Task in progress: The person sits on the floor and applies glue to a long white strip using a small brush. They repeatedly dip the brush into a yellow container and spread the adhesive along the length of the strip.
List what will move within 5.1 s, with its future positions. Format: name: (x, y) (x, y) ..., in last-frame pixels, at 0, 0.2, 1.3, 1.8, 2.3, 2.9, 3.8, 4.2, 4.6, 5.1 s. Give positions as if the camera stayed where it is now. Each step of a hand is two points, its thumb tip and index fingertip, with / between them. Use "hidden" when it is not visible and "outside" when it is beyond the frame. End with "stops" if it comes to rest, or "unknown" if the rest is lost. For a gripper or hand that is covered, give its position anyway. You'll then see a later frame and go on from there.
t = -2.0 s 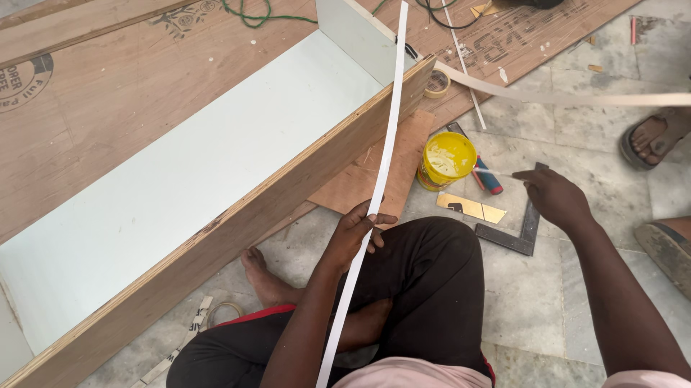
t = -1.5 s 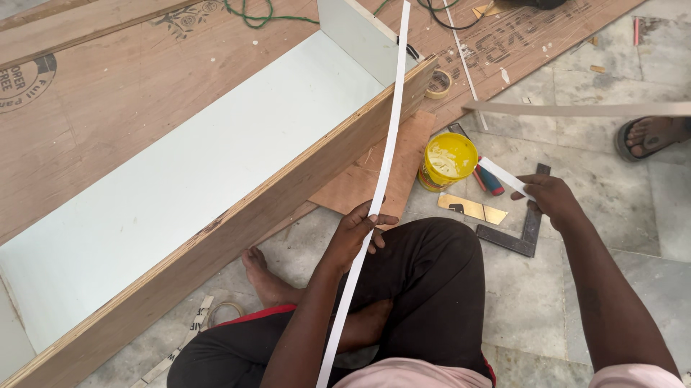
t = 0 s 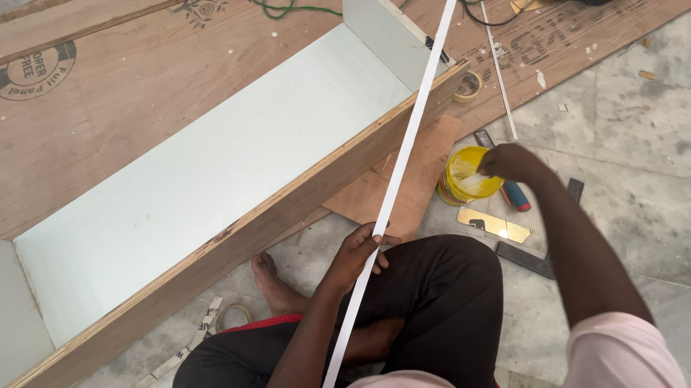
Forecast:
long white edge-banding strip: (389, 200) (389, 197) (381, 231) (384, 226) (382, 229) (385, 221) (385, 223) (385, 223) (387, 215) (382, 217)
small flat white glue applicator: (475, 171) (513, 175) (408, 211) (412, 229) (431, 213) (426, 189) (421, 185) (440, 172) (411, 192) (414, 191)
left hand: (381, 237)/(389, 229) (375, 248)/(383, 242) (369, 262)/(380, 247) (371, 260)/(383, 245) (370, 260)/(381, 245) (371, 259)/(381, 242) (372, 258)/(383, 242) (372, 258)/(382, 241) (372, 257)/(382, 241) (374, 239)/(386, 226)
right hand: (475, 172)/(472, 169) (535, 173)/(530, 171) (416, 240)/(414, 218) (428, 260)/(420, 238) (454, 239)/(448, 223) (439, 203)/(433, 188) (431, 212)/(429, 188) (457, 196)/(451, 180) (429, 209)/(421, 193) (425, 217)/(421, 196)

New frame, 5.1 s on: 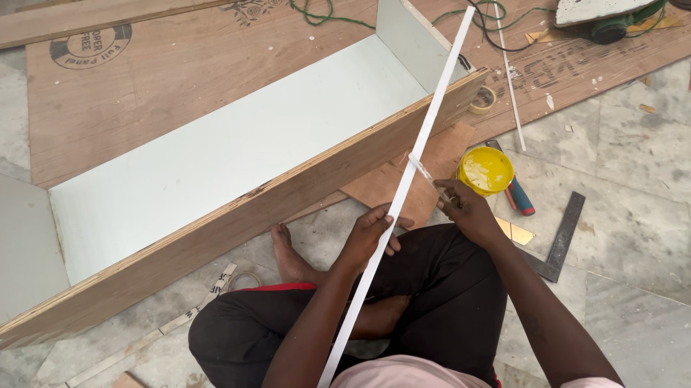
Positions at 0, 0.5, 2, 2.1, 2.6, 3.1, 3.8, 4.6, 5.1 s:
long white edge-banding strip: (399, 197) (397, 184) (397, 179) (397, 179) (399, 178) (399, 179) (397, 184) (392, 189) (394, 189)
small flat white glue applicator: (430, 178) (440, 153) (438, 145) (440, 145) (440, 147) (431, 154) (420, 157) (416, 166) (428, 183)
left hand: (390, 216)/(401, 208) (392, 192)/(401, 186) (391, 193)/(401, 188) (391, 193)/(401, 188) (391, 194)/(401, 188) (391, 194)/(400, 187) (391, 201)/(398, 197) (379, 220)/(391, 216) (382, 218)/(393, 214)
right hand: (438, 202)/(436, 184) (445, 171)/(443, 155) (452, 169)/(449, 147) (454, 170)/(451, 148) (447, 166)/(445, 148) (444, 171)/(439, 156) (439, 180)/(434, 165) (414, 190)/(418, 167) (441, 205)/(438, 185)

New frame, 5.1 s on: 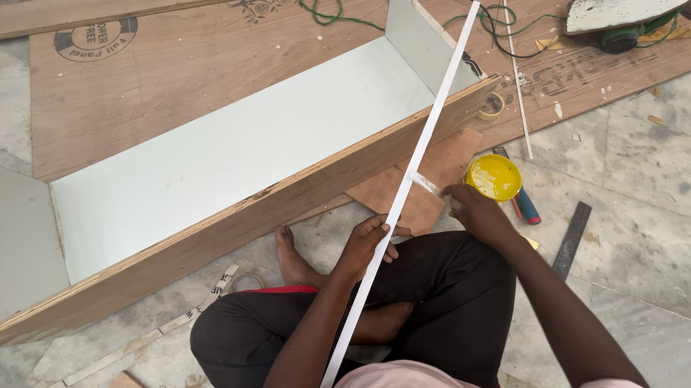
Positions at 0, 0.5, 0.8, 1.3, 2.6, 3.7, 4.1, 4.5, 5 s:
small flat white glue applicator: (435, 190) (441, 167) (421, 186) (425, 211) (426, 175) (419, 183) (417, 195) (428, 199) (509, 179)
left hand: (388, 224)/(399, 220) (389, 228)/(400, 223) (388, 228)/(399, 222) (387, 221)/(399, 219) (386, 224)/(397, 219) (386, 224)/(397, 219) (386, 224)/(397, 218) (387, 221)/(398, 215) (370, 262)/(376, 256)
right hand: (448, 212)/(446, 192) (456, 193)/(447, 171) (439, 210)/(433, 187) (435, 244)/(435, 217) (446, 200)/(438, 180) (441, 204)/(433, 186) (439, 215)/(431, 197) (449, 225)/(441, 202) (527, 182)/(520, 177)

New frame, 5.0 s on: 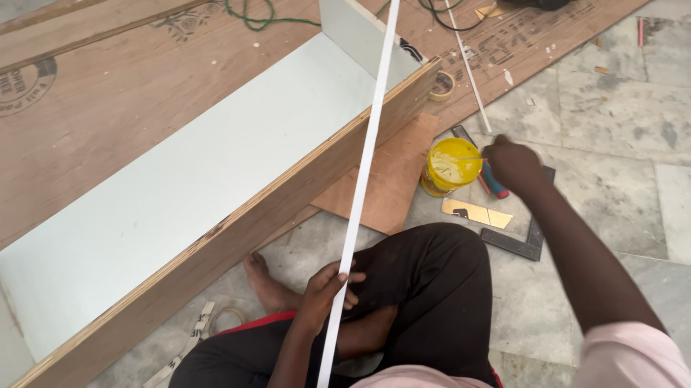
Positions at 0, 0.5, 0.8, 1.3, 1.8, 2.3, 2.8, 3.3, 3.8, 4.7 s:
long white edge-banding strip: (362, 185) (361, 176) (361, 179) (360, 181) (360, 187) (360, 207) (360, 206) (365, 202) (366, 200) (368, 194)
small flat white glue applicator: (469, 158) (450, 166) (442, 172) (445, 174) (495, 166) (393, 212) (384, 211) (382, 217) (383, 240) (408, 193)
left hand: (344, 272)/(352, 263) (339, 285)/(349, 279) (341, 284)/(350, 278) (339, 282)/(348, 277) (341, 280)/(351, 274) (345, 270)/(354, 262) (346, 274)/(357, 263) stops
right hand: (486, 159)/(478, 154) (455, 162)/(457, 160) (439, 165)/(443, 170) (448, 172)/(446, 169) (519, 167)/(515, 165) (409, 236)/(404, 222) (395, 233)/(392, 217) (386, 240)/(388, 223) (397, 268)/(393, 248) (423, 219)/(422, 201)

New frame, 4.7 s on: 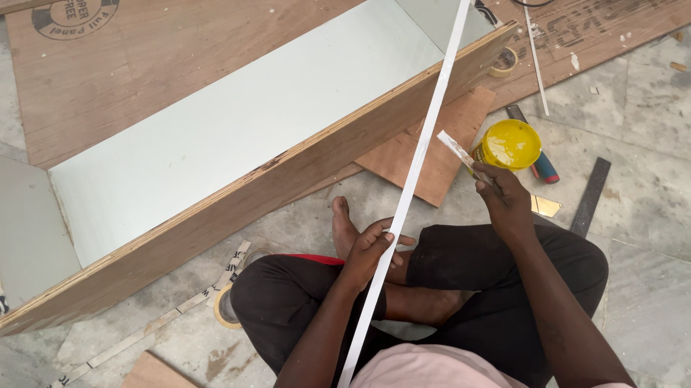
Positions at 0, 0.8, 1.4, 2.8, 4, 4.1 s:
small flat white glue applicator: (464, 156) (466, 132) (451, 140) (453, 162) (457, 185) (466, 163)
right hand: (477, 185)/(477, 167) (482, 154)/(479, 139) (473, 157)/(465, 145) (471, 181)/(465, 169) (467, 208)/(463, 193) (466, 184)/(463, 171)

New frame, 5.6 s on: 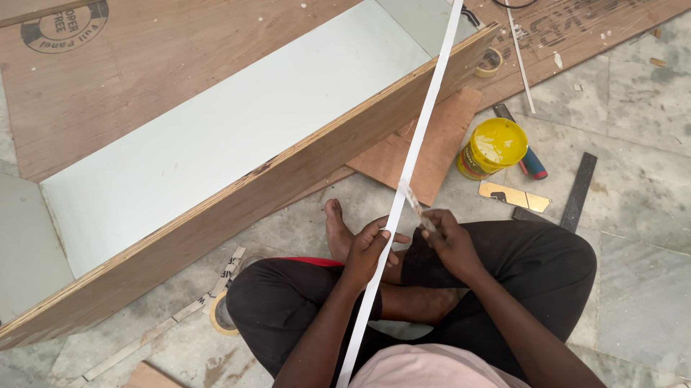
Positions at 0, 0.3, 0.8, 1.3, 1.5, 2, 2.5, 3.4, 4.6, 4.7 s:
long white edge-banding strip: (410, 163) (410, 162) (409, 163) (409, 165) (407, 166) (403, 175) (401, 174) (404, 168) (419, 149) (420, 148)
small flat white glue applicator: (417, 208) (429, 220) (427, 191) (418, 199) (415, 231) (426, 193) (408, 224) (433, 196) (426, 192) (435, 182)
left hand: (388, 232)/(395, 219) (389, 235)/(394, 221) (387, 238)/(393, 221) (387, 237)/(393, 223) (385, 236)/(393, 223) (369, 270)/(378, 258) (366, 269)/(375, 255) (377, 254)/(384, 241) (397, 232)/(403, 217) (397, 232)/(404, 217)
right hand: (425, 232)/(426, 215) (454, 237)/(447, 220) (445, 209)/(437, 193) (427, 225)/(425, 205) (425, 252)/(423, 232) (443, 218)/(437, 200) (423, 240)/(414, 223) (445, 225)/(442, 207) (451, 213)/(444, 197) (454, 204)/(448, 188)

